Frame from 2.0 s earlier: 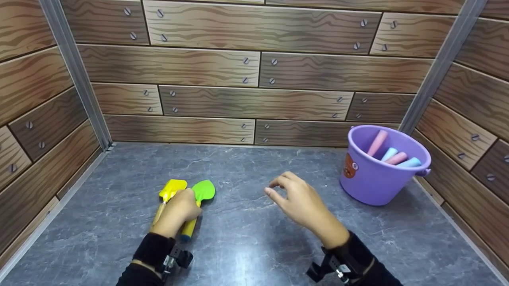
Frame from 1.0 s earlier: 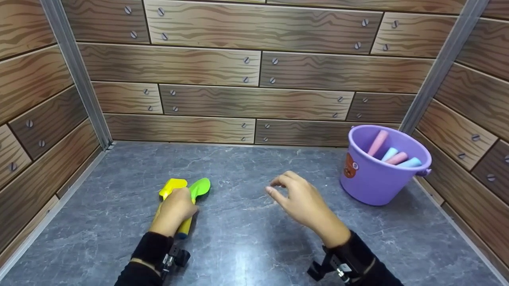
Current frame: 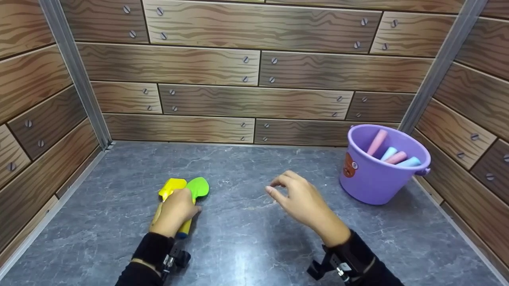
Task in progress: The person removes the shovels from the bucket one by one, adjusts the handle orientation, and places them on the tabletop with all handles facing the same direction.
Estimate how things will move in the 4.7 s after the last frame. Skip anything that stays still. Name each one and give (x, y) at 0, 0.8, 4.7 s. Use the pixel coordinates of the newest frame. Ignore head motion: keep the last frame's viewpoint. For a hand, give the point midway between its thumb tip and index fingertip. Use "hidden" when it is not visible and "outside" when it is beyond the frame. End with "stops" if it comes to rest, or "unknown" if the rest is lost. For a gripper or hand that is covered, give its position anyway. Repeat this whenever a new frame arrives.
light blue shovel: (410, 162) (410, 162) (407, 141)
right hand: (275, 191) (277, 189) (424, 130)

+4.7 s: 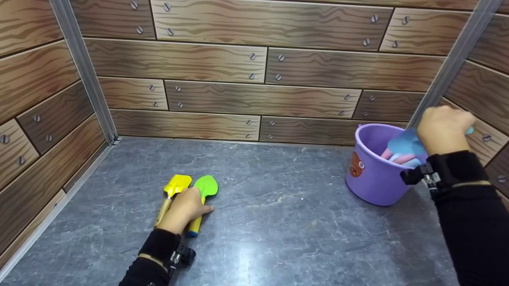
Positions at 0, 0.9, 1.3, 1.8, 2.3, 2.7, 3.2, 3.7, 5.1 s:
light blue shovel: (417, 141) (366, 129) (364, 138) (357, 141) (348, 144) (346, 145) (339, 145) (313, 149) (283, 162)
left hand: (216, 209) (217, 209) (217, 209) (216, 209) (216, 210) (213, 205) (241, 153) (254, 158) (296, 174)
right hand: (434, 130) (379, 139) (372, 146) (363, 149) (357, 152) (355, 152) (348, 153) (319, 162) (290, 173)

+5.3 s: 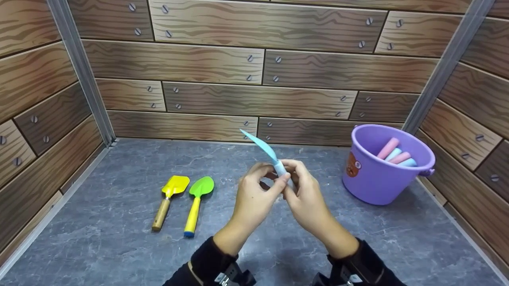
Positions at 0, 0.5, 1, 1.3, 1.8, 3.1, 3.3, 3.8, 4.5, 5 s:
light blue shovel: (277, 161) (265, 159) (255, 154) (245, 149) (245, 151) (228, 200) stops
left hand: (294, 175) (283, 168) (273, 164) (266, 160) (259, 164) (235, 212) (234, 214) (235, 215) (237, 215) (240, 214)
right hand: (286, 175) (278, 175) (277, 178) (276, 184) (291, 174) (318, 163) (318, 162) (318, 165) (322, 170) (321, 172)

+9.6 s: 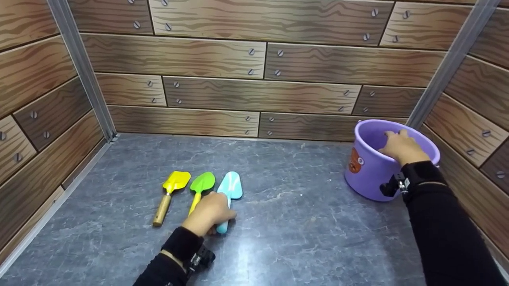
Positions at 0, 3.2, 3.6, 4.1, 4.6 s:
light blue shovel: hidden (400, 123) (380, 120) (367, 129) (362, 130)
right hand: (386, 146) (407, 132) (387, 129) (374, 138) (366, 139)

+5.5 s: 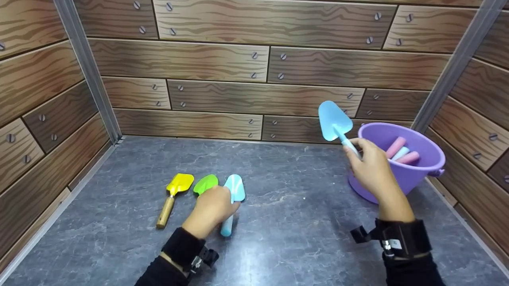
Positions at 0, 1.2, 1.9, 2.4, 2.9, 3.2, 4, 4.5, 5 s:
light blue shovel: (343, 138) (272, 165) (259, 177) (251, 173) (247, 173) (255, 182) (260, 204) (262, 209) (262, 209)
left hand: (241, 208) (281, 182) (274, 189) (266, 184) (265, 183) (270, 196) (270, 217) (270, 218) (270, 230)
right hand: (348, 149) (279, 175) (267, 191) (263, 201) (272, 209) (288, 200) stops

